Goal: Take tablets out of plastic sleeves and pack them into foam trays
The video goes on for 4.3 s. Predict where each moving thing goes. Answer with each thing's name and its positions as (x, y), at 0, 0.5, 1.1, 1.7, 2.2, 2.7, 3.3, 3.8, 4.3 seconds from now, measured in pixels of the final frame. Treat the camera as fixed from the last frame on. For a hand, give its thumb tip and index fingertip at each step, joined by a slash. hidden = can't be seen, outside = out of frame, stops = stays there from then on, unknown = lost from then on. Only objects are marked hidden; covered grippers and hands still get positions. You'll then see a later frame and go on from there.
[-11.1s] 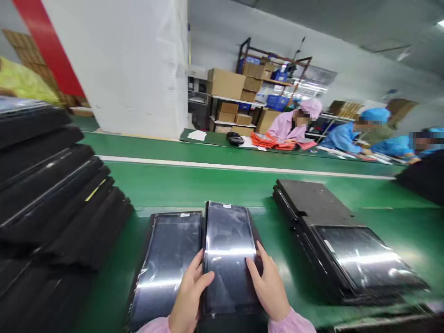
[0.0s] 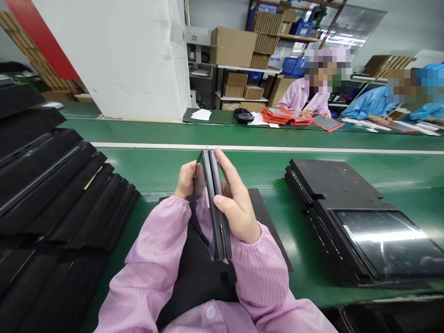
grey tablet with clear plastic film: (221, 205) (221, 207) (221, 218) (223, 227) (222, 233) (233, 198) (238, 197) stops
grey tablet with clear plastic film: (209, 205) (208, 207) (210, 218) (212, 228) (204, 230) (211, 196) stops
left hand: (190, 164)/(198, 177) (191, 165)/(200, 176) (194, 170)/(203, 179) (199, 173)/(208, 176) unknown

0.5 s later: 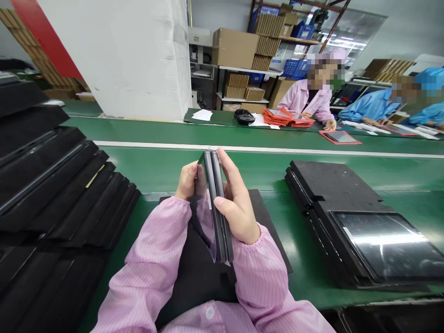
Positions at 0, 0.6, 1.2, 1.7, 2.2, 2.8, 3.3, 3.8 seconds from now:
grey tablet with clear plastic film: (222, 207) (222, 218) (225, 227) (224, 232) (234, 199) (239, 197) stops
grey tablet with clear plastic film: (210, 207) (211, 218) (213, 227) (206, 230) (212, 196) stops
left hand: (193, 164)/(201, 176) (196, 170)/(205, 179) (201, 173)/(210, 177) unknown

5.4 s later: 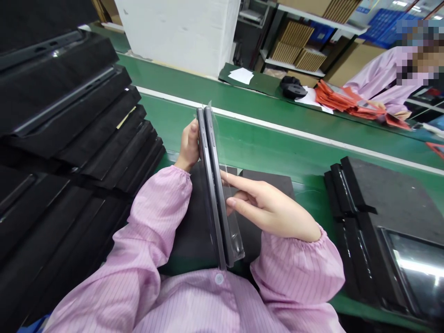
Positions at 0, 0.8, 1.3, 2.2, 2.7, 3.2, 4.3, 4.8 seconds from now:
grey tablet with clear plastic film: (220, 187) (227, 186) (228, 193) (244, 221) (266, 258) (264, 251) (267, 252) (272, 228)
grey tablet with clear plastic film: (210, 189) (216, 187) (217, 193) (233, 222) (249, 254) (249, 247) (251, 247) (245, 221)
right hand: (230, 199)/(214, 170) (235, 230)/(224, 168) (237, 234)/(225, 173) (247, 166)/(251, 122) (265, 194)/(264, 146) (261, 188)/(263, 143) (257, 216)/(266, 140) (268, 185)/(269, 152)

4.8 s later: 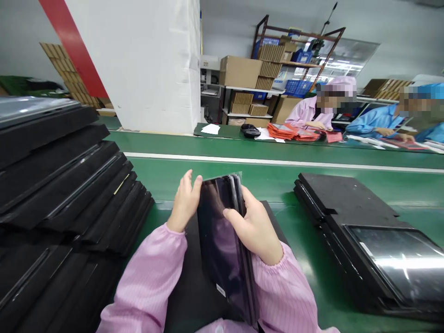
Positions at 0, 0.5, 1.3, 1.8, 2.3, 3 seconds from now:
grey tablet with clear plastic film: (244, 245) (217, 226) (170, 256) (219, 231) (218, 226) (219, 224)
grey tablet with clear plastic film: (223, 245) (207, 229) hidden hidden hidden hidden
left hand: (201, 178)/(197, 175) (177, 178)/(194, 188) (189, 192)/(205, 203) (197, 238)/(208, 227) (207, 249)/(209, 226) (206, 250)/(206, 232)
right hand: (228, 211)/(223, 188) (219, 268)/(197, 210) (210, 243)/(210, 223) (236, 231)/(237, 227) (243, 229)/(243, 232) (165, 314)/(168, 327)

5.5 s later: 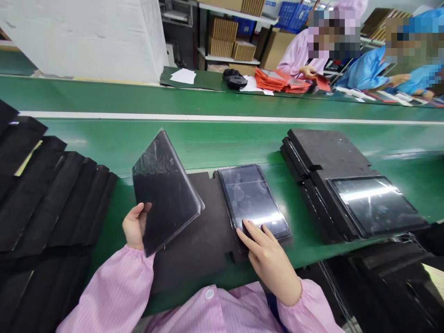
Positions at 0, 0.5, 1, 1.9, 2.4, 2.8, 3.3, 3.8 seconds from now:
grey tablet with clear plastic film: (253, 202) (256, 192) (251, 191) stops
grey tablet with clear plastic film: hidden hidden (196, 201) (197, 198) (189, 196) (204, 193) (232, 186) (196, 216)
right hand: (256, 250)/(235, 232) (242, 242)/(239, 217) (227, 200)/(229, 200) outside (160, 264)/(161, 272) (225, 202)/(229, 187) (242, 189)/(235, 182) (239, 199)/(238, 187)

